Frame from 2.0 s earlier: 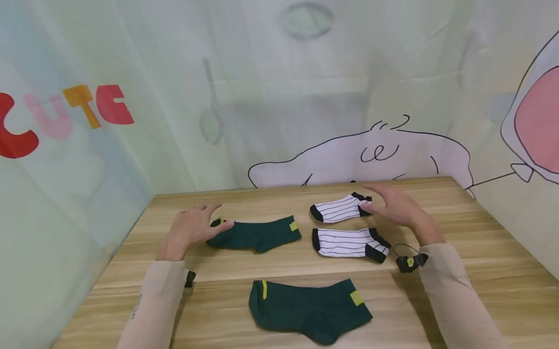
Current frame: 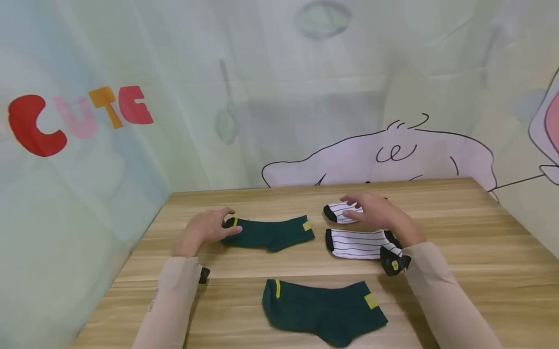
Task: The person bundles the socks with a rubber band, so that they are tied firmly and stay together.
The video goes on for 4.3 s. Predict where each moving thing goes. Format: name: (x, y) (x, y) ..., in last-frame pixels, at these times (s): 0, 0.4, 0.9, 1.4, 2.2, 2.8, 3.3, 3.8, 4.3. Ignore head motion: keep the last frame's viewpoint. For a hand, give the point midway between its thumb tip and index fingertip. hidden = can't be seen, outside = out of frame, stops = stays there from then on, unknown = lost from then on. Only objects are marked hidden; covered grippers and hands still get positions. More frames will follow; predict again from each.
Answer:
right hand: (330, 207) (318, 206) (308, 209) (303, 214) (300, 222) (298, 229) stops

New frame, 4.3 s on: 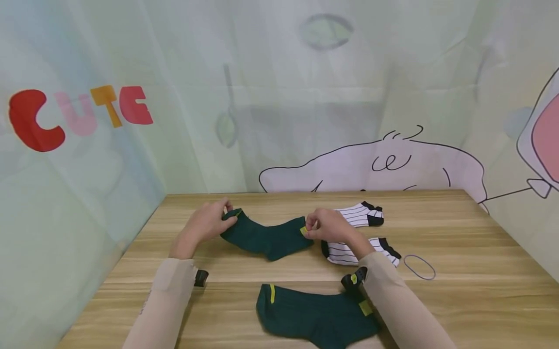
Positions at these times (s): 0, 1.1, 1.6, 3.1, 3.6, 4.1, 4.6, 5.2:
dark green sock with yellow marks: (267, 239) (273, 236) (274, 237) (282, 243) (286, 246) (291, 251) (296, 257) (301, 260)
left hand: (224, 215) (229, 209) (229, 207) (238, 212) (241, 214) (244, 218) (247, 223) (253, 228)
right hand: (296, 233) (304, 232) (305, 235) (317, 237) (322, 240) (328, 243) (333, 246) (341, 249)

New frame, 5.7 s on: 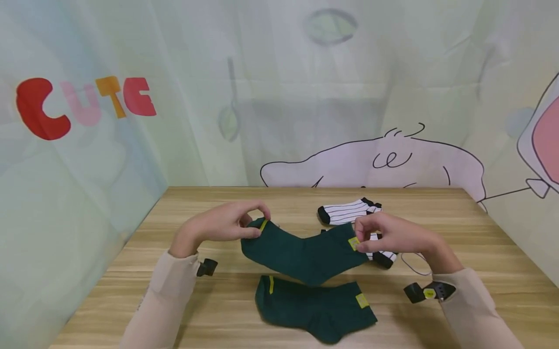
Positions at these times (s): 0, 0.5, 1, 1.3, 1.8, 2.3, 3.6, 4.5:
dark green sock with yellow marks: (305, 256) (309, 259) (311, 265) (312, 269) (313, 276) (314, 285) (313, 300) (317, 294)
dark green sock with yellow marks: (315, 308) (315, 308) (315, 308) (315, 308) (315, 308) (315, 308) (315, 308) (321, 318)
left hand: (256, 226) (257, 231) (257, 238) (258, 240) (258, 244) (258, 254) (261, 270) (264, 270)
right hand: (348, 246) (356, 248) (352, 243) (346, 248) (347, 261) (350, 276) (346, 290) (344, 278)

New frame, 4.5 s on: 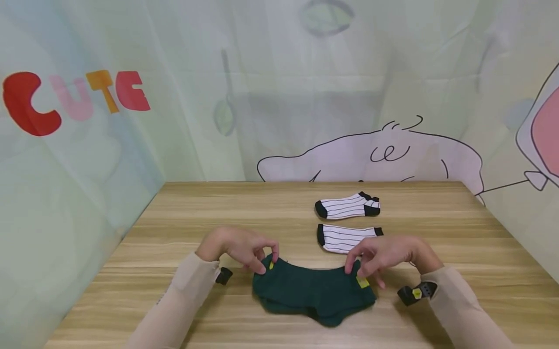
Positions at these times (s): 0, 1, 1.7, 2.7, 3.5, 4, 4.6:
dark green sock with yellow marks: (314, 289) (317, 272) stops
dark green sock with yellow marks: (316, 314) (319, 294) stops
left hand: (260, 266) (267, 252) (269, 245) (278, 241) (288, 245) (292, 247) (300, 246)
right hand: (341, 273) (343, 258) (351, 251) (356, 239) (365, 234) stops

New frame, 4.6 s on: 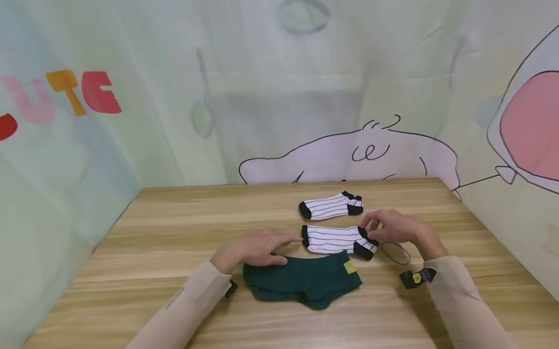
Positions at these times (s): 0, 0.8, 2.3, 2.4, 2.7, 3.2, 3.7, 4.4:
white sock with black stripes: (338, 240) (336, 242) (333, 238) (333, 236) (331, 236) (322, 234) (313, 228) (305, 238)
left hand: (285, 249) (290, 251) (281, 245) (279, 244) (277, 243) (265, 239) (255, 231) (245, 235)
right hand: (352, 232) (347, 239) (347, 232) (346, 230) (345, 228) (338, 228) (332, 220) (325, 226)

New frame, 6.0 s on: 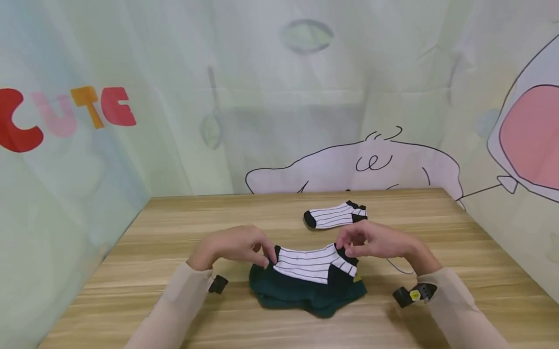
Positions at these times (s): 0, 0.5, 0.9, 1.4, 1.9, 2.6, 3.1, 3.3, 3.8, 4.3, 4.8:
white sock with black stripes: (314, 265) (310, 272) (314, 277) stops
left hand: (261, 262) (254, 269) (259, 275) (259, 278) (260, 280) (267, 276) (278, 260) (282, 253) (290, 236) (292, 228) (292, 224)
right hand: (330, 250) (329, 259) (334, 267) (336, 271) (335, 273) (332, 266) (328, 243) (329, 236) (335, 215) (336, 202) (340, 198)

